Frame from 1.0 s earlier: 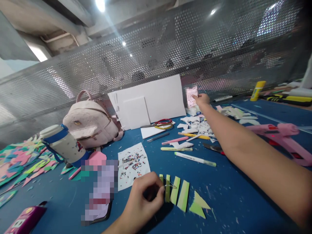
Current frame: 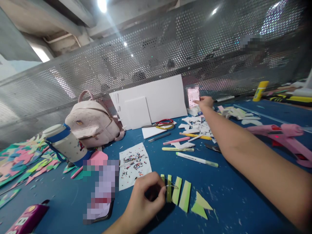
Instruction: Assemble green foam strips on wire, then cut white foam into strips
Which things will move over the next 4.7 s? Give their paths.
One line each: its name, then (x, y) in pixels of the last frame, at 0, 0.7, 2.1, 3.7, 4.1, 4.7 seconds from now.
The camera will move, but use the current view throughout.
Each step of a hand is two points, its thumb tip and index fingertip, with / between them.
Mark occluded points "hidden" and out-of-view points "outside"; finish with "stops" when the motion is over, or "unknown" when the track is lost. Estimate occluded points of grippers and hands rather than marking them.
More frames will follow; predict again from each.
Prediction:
thin wire with small green foam piece: (171, 186) (170, 186) (171, 187) (171, 188) (168, 185) (162, 180)
left hand: (165, 189)/(163, 197) (164, 189)/(162, 197) (165, 189)/(163, 197) (166, 188)/(164, 199) (164, 184)/(165, 194) (161, 179)/(160, 188)
right hand: (194, 99)/(197, 98) (196, 99)/(199, 98) (199, 94)/(202, 93) unknown

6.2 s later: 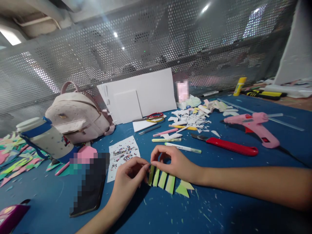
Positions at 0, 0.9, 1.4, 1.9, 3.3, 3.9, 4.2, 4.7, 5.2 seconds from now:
left hand: (149, 164)/(150, 169) (151, 169)/(150, 176) (151, 169)/(151, 177) (148, 166)/(149, 174) (149, 166)/(151, 167) (150, 166)/(150, 165) (150, 167)/(150, 166) (148, 164)/(149, 168) (144, 158)/(144, 163)
right hand: (152, 162)/(152, 163) (154, 169)/(153, 168) (150, 171)/(152, 168) (151, 166)/(152, 167) (152, 161)/(153, 163) (152, 159)/(154, 162) (151, 163)/(153, 165) (151, 159)/(154, 161) (152, 165)/(154, 167)

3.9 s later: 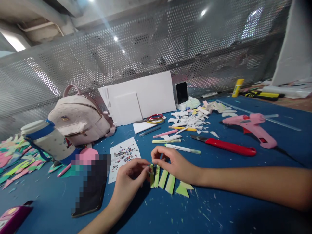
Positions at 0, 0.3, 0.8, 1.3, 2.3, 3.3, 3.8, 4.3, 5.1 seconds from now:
left hand: (150, 166)/(150, 166) (150, 168)/(150, 167) (149, 165)/(149, 169) (145, 159)/(145, 164) (152, 167)/(152, 164) (150, 167)/(150, 168) (148, 162)/(147, 168) (150, 166)/(149, 164) (151, 167)/(150, 168)
right hand: (152, 160)/(154, 162) (151, 163)/(153, 165) (151, 160)/(154, 162) (152, 166)/(154, 167) (152, 160)/(153, 162) (151, 167)/(152, 168) (150, 162)/(150, 165) (151, 164)/(152, 166) (152, 166)/(152, 167)

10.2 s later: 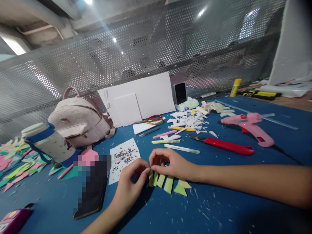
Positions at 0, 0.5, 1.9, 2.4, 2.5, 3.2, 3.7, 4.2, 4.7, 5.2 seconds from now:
left hand: (149, 167)/(150, 173) (148, 167)/(149, 173) (150, 167)/(151, 164) (148, 165)/(149, 167) (147, 163)/(148, 166) (149, 165)/(147, 167) stops
right hand: (152, 169)/(152, 167) (152, 169)/(153, 167) (153, 163)/(154, 164) (152, 161)/(153, 163) (153, 159)/(154, 161) (153, 165)/(154, 166) stops

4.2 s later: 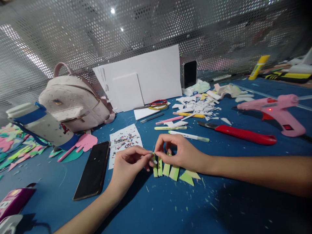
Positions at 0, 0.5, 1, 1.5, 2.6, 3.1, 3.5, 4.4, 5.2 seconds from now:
left hand: (153, 155)/(153, 155) (153, 153)/(152, 155) (153, 154)/(153, 156) (154, 156)/(153, 158) (155, 157)/(151, 157) (154, 156)/(155, 160) (154, 154)/(154, 159) (153, 154)/(153, 161) (153, 156)/(156, 164)

